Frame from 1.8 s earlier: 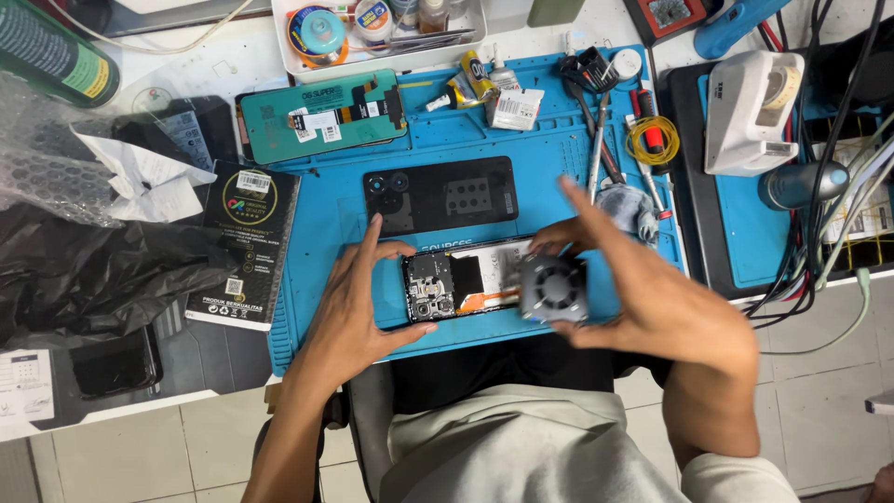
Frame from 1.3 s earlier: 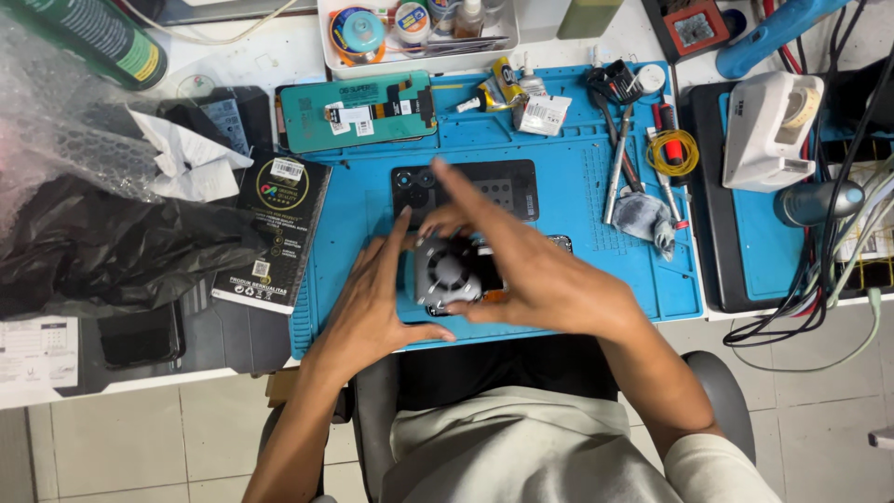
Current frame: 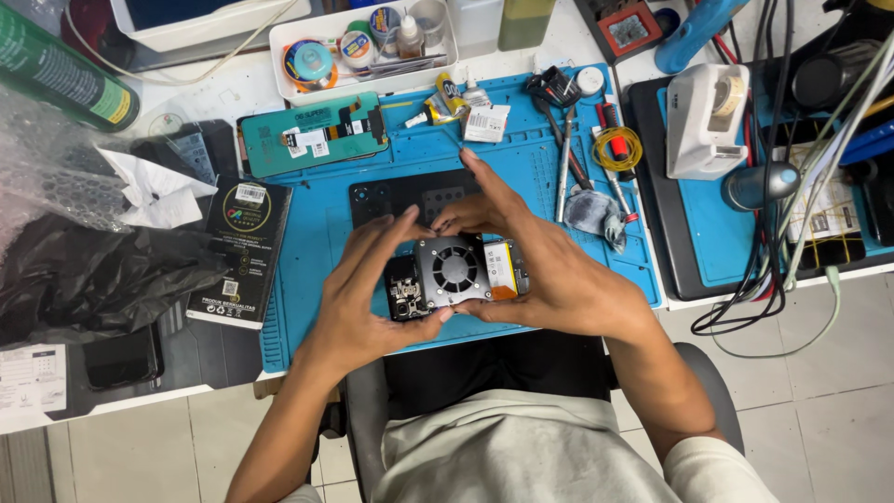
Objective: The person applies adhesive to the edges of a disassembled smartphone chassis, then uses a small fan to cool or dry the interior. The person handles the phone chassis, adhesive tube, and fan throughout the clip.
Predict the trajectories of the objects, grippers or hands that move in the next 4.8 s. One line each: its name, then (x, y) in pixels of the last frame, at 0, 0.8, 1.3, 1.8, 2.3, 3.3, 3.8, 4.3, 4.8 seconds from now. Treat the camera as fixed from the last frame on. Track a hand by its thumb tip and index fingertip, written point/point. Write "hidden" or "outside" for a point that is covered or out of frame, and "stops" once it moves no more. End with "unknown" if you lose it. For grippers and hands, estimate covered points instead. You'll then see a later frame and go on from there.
small black square fan: (454, 270) (448, 224) (478, 290) (414, 292) (422, 293) (530, 156) (530, 147) stops
light blue phone back cover with black inner side: (416, 198) (416, 198) (416, 198) (416, 198) (416, 198) (416, 198) (406, 198) (470, 257) (454, 247)
left hand: (448, 310)/(409, 211) (411, 331)/(360, 211) (444, 344)/(412, 225) (408, 338)/(368, 244) (413, 334)/(379, 244) (372, 253)/(353, 158) (361, 251)/(328, 148) (370, 281)/(382, 265) (369, 318)/(300, 255)
right hand: (464, 316)/(468, 153) (452, 268)/(441, 120) (488, 334)/(469, 190) (424, 340)/(393, 191) (432, 339)/(401, 188) (523, 196)/(548, 55) (525, 190)/(559, 93) (535, 192)/(467, 177) (508, 280)/(489, 138)

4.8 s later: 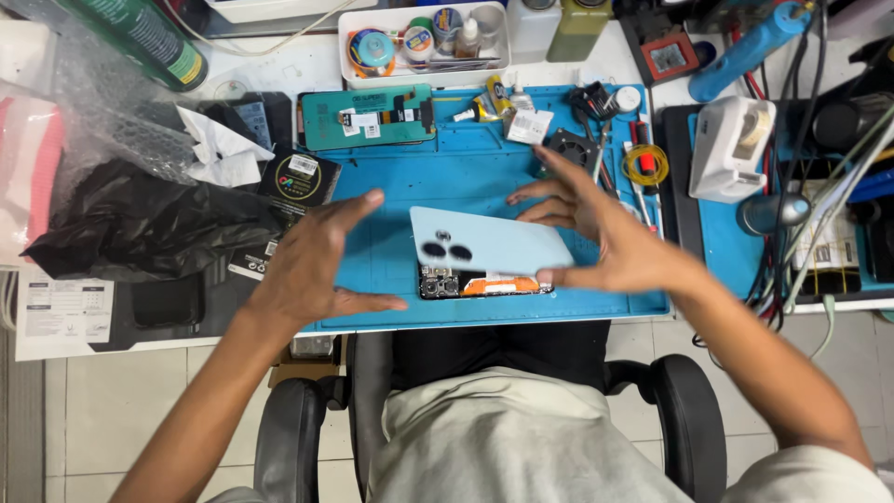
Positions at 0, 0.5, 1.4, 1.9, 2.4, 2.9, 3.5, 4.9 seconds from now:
light blue phone back cover with black inner side: (492, 243) (485, 262) (489, 264) (488, 263) (486, 264) (479, 271) (525, 237) (584, 262)
smartphone chassis: (485, 281) (485, 265) (489, 264) (488, 263) (486, 264) (479, 272) (525, 235) (586, 258)
left hand: (405, 299)/(363, 229) (415, 296)/(405, 212) (424, 305)/(424, 220) (426, 302)/(431, 239) (426, 303)/(420, 233) (424, 302)/(416, 241) (493, 200)/(494, 185) (543, 212)/(553, 192)
right hand: (540, 280)/(538, 145) (516, 299)/(527, 205) (519, 304)/(533, 204) (521, 307)/(535, 204) (508, 301)/(514, 185) (436, 256)/(424, 182) (571, 187)/(624, 119) (596, 212)/(670, 106)

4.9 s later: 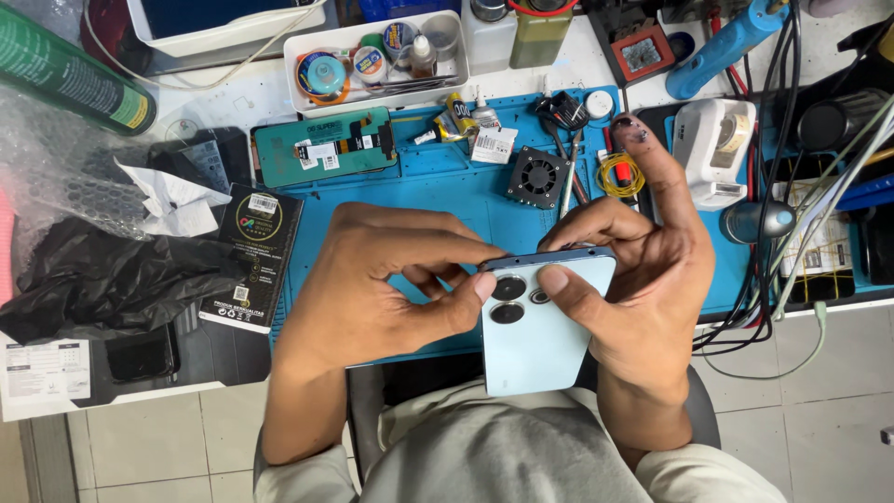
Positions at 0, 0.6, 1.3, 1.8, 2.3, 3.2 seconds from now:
light blue phone back cover with black inner side: (539, 321) (522, 330) (524, 303) (511, 298) (512, 272) (490, 229)
smartphone chassis: (539, 321) (522, 330) (524, 303) (511, 298) (512, 272) (490, 229)
left hand: (487, 278)/(497, 256) (479, 266)/(476, 252) (475, 271)/(475, 258) (458, 267)/(455, 253) (456, 273)/(441, 240) (445, 279)/(438, 269)
right hand: (548, 269)/(627, 143) (572, 250)/(633, 138) (602, 229)/(678, 143) (583, 258)/(686, 165) (568, 285)/(643, 189) (558, 281)/(640, 182)

